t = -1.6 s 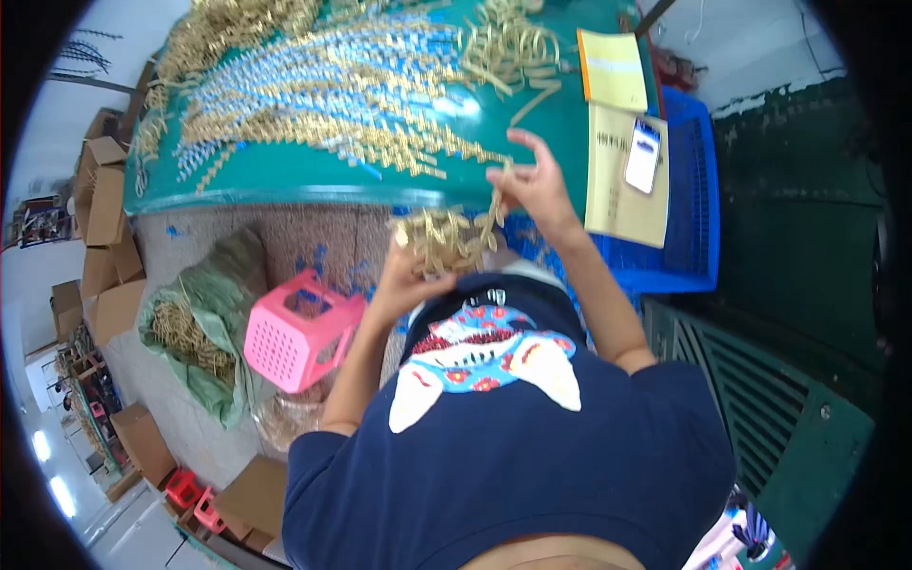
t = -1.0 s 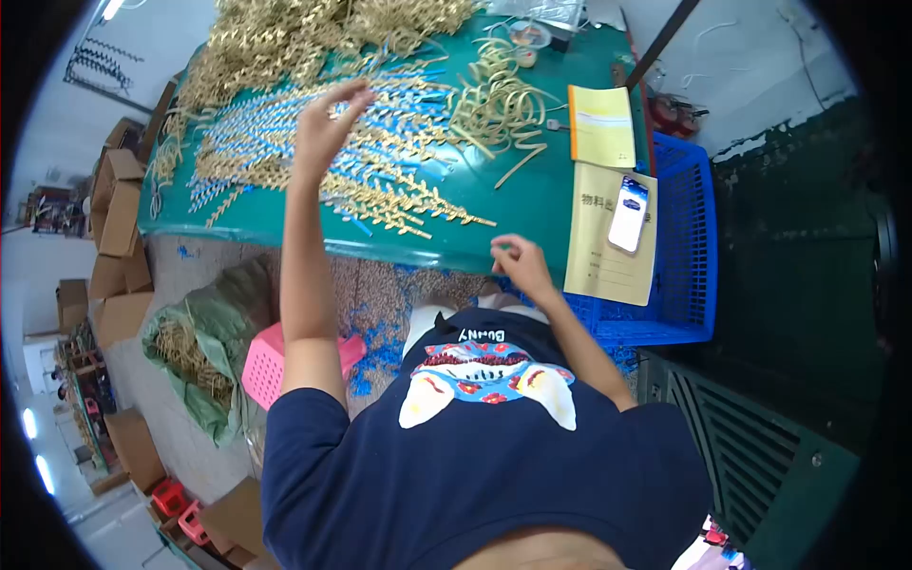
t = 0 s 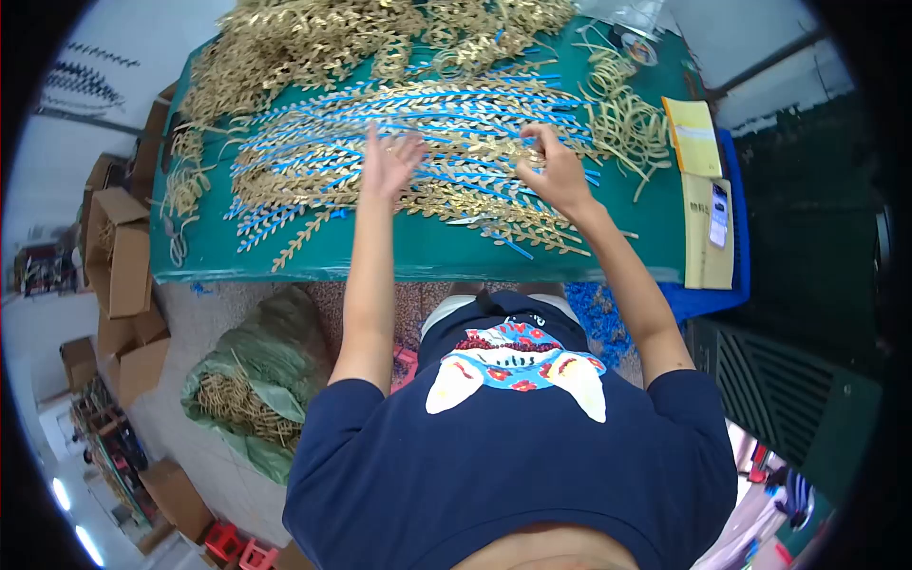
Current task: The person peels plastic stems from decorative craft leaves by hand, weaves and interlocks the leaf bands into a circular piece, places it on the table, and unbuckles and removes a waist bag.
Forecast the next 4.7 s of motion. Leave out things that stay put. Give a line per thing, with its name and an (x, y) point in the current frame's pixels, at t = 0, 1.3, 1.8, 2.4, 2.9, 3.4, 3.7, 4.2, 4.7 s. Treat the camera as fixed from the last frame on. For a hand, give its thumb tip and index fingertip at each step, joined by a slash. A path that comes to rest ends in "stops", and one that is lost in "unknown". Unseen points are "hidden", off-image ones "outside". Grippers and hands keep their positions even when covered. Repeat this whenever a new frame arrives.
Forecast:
gold leaf strip: (477, 147) (619, 225) (599, 227) (605, 265) (614, 274) (637, 255) (561, 244) (556, 231) (593, 229)
blue plastic backing strip: (477, 144) (625, 225) (604, 225) (605, 265) (614, 274) (637, 255) (626, 209) (736, 228) (656, 216)
left hand: (370, 125)/(397, 133) (380, 170)/(388, 162) (414, 282)/(407, 276) (486, 313)/(466, 290) (488, 330)/(469, 305) (512, 306)/(493, 280) (393, 316)/(378, 298) (385, 298)/(369, 283) (389, 313)/(367, 298)
right hand: (521, 164)/(528, 143) (702, 216)/(699, 216) (532, 287)/(523, 277) (503, 315)/(500, 305) (501, 320)/(503, 316) (530, 291)/(533, 283) (698, 196)/(685, 196) (776, 223)/(772, 221) (657, 217)/(655, 214)

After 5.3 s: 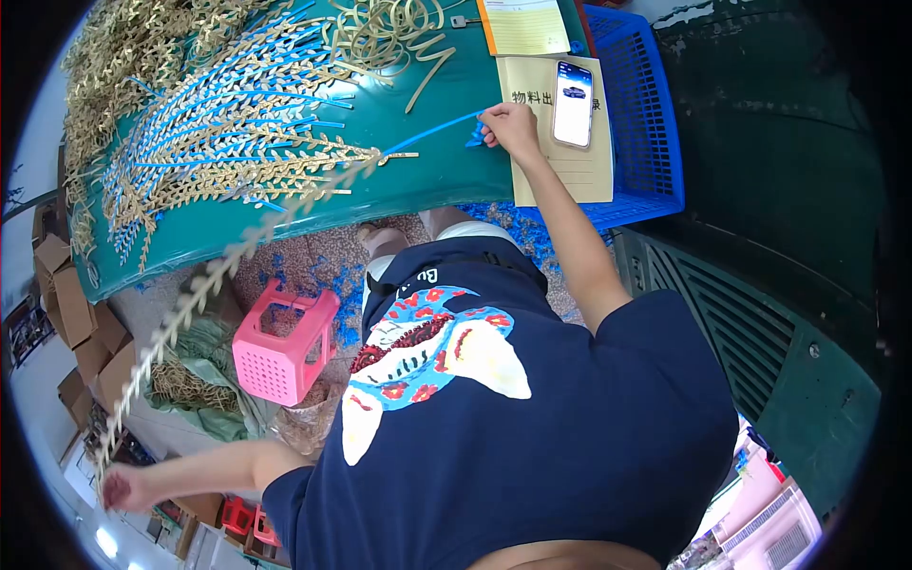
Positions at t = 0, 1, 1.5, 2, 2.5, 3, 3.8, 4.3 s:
gold leaf strip: (221, 271) (202, 361) (243, 312) (334, 262) (345, 275) (407, 223) (418, 217) (398, 231)
coiled gold band: hidden hidden hidden hidden hidden outside (301, 3) (301, 2)
left hand: (109, 506)/(112, 508) (167, 412)/(153, 403) (228, 320)/(217, 303) (189, 219)/(193, 206) (330, 42)/(327, 28) outside (309, 35)/(289, 30) (294, 29)/(296, 20)
right hand: (479, 115)/(481, 118) (385, 252)/(386, 241) (247, 309)/(242, 296) (337, 265)/(339, 257) (349, 276)/(352, 269) (409, 234)/(414, 229) (423, 226)/(426, 219) (410, 240)/(412, 233)

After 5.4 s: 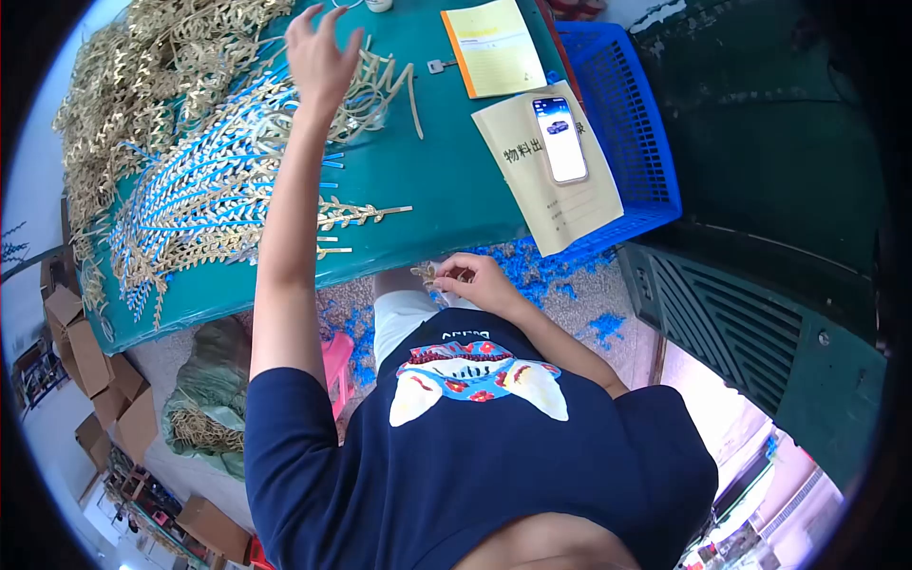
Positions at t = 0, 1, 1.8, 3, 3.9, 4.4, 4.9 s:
gold leaf strip: (428, 272) (455, 234) (430, 375) (340, 442) (408, 452) (387, 469) (381, 484)
coiled gold band: hidden hidden (434, 382) (327, 420) (367, 451) (355, 464) (345, 478)
left hand: (358, 26)/(343, 4) outside (432, 330)/(443, 334) (307, 413)/(299, 395) (357, 460)/(357, 450) (366, 477)/(361, 471) (363, 490)/(359, 486)
right hand: (437, 284)/(439, 278) (462, 244)/(465, 240) (440, 384)/(437, 376) (347, 445)/(342, 435) (395, 450)/(390, 447) (398, 464)/(400, 470) (390, 475)/(395, 485)

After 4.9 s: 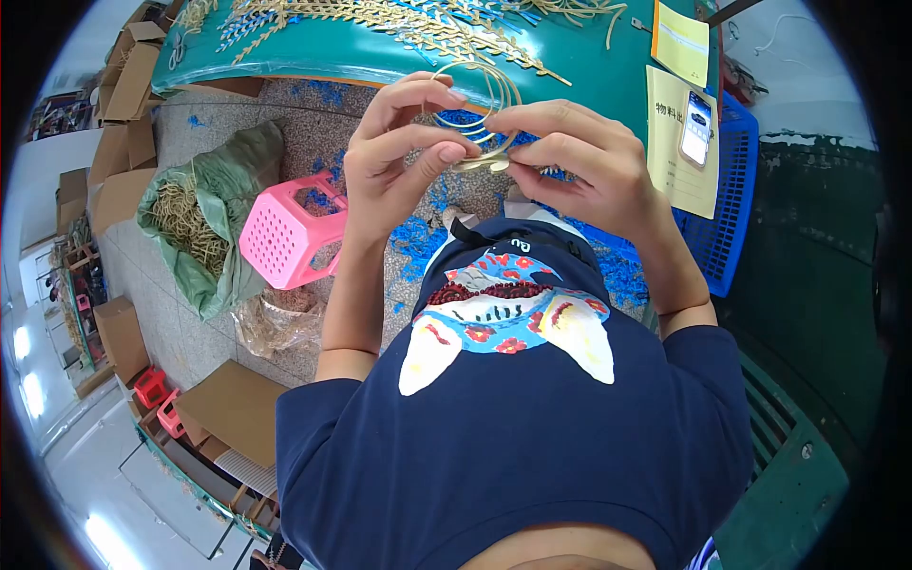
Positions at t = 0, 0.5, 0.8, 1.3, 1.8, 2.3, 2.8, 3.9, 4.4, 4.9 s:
gold leaf strip: (499, 165) (484, 165) (486, 157) (482, 138) (500, 154) (471, 127) (471, 117) (449, 150) (442, 151) (438, 159)
coiled gold band: (473, 111) (460, 105) (460, 105) (451, 99) (437, 130) (434, 118) (437, 133) (447, 185) (451, 191) (449, 197)
left hand: (467, 156)/(473, 142) (456, 152)/(458, 136) (457, 150)/(459, 134) (459, 140)/(450, 124) (433, 111)/(432, 108) (416, 107)/(414, 104) (407, 115)/(411, 110) (405, 132)/(426, 126) (421, 155)/(427, 144) (398, 161)/(418, 147)
right hand: (517, 163)/(536, 158) (505, 160)/(519, 153) (505, 156)/(519, 149) (500, 149)/(501, 133) (495, 126)/(494, 105) (488, 123)/(494, 117) (490, 117)/(496, 105) (469, 149)/(471, 136) (439, 140)/(441, 143) (432, 147)/(433, 156)

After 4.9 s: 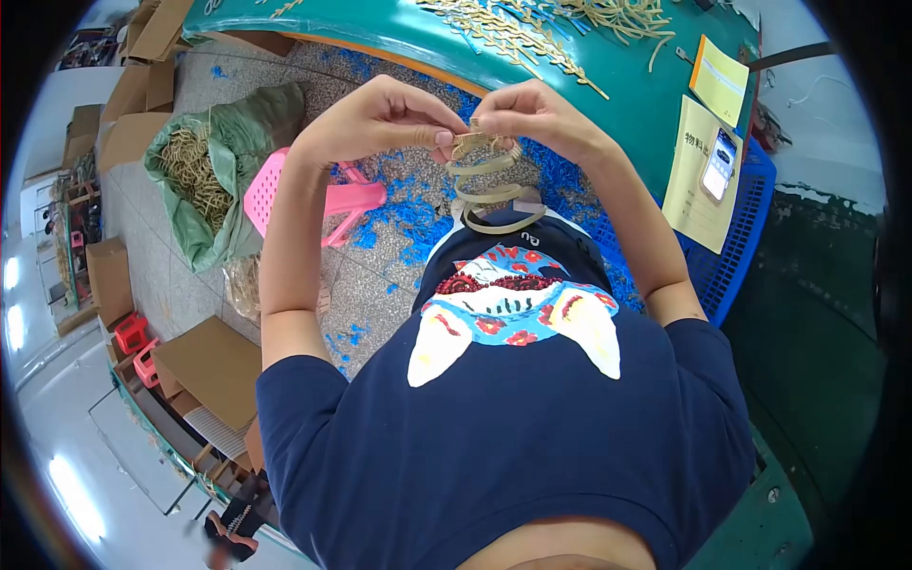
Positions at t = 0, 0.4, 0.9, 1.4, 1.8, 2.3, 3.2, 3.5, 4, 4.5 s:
gold leaf strip: (484, 142) (482, 123) (484, 148) (481, 125) (512, 125) (522, 139) (519, 138) (530, 159) (561, 126) (554, 128)
coiled gold band: (489, 182) (486, 169) (478, 185) (478, 173) (500, 163) (500, 165) (494, 132) (493, 129) (514, 147) (518, 159)
left hand: (446, 136)/(466, 127) (450, 106)/(459, 124) (474, 126)/(474, 137) (472, 107)/(476, 124) (467, 109)/(468, 119) (461, 131)/(473, 125) (457, 133)/(470, 120) (465, 129)/(476, 115) (452, 143)/(479, 125) (444, 162)/(477, 146)
right hand: (481, 129)/(478, 139) (490, 112)/(484, 127) (485, 142)/(483, 149) (486, 123)/(491, 138) (508, 99)/(491, 119) (502, 124)/(500, 125) (532, 145)/(525, 121) (535, 150)/(527, 127) (551, 105)/(545, 80) (545, 113)/(535, 87)

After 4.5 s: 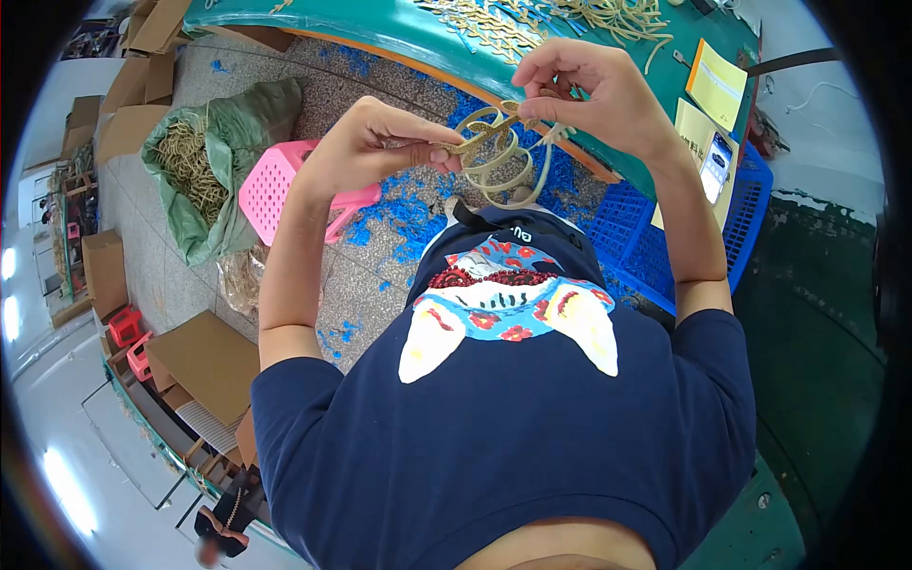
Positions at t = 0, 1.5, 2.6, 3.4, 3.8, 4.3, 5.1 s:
gold leaf strip: (539, 125) (507, 128) (499, 145) (544, 161) (513, 127) (532, 152) (512, 108)
coiled gold band: (502, 157) (482, 152) (475, 180) (474, 159) (481, 159) (487, 171) (482, 147)
left hand: (428, 159)/(461, 143) (442, 135)/(455, 120) (429, 165)/(454, 149) (448, 145)/(455, 137) (449, 155)/(458, 144) (450, 173)/(461, 167) (475, 115)/(475, 110)
right hand: (530, 111)/(520, 85) (509, 104)/(510, 74) (493, 125)/(487, 109) (519, 109)/(528, 120) (530, 127)/(541, 116) (516, 136)/(509, 129) (510, 76)/(495, 88)

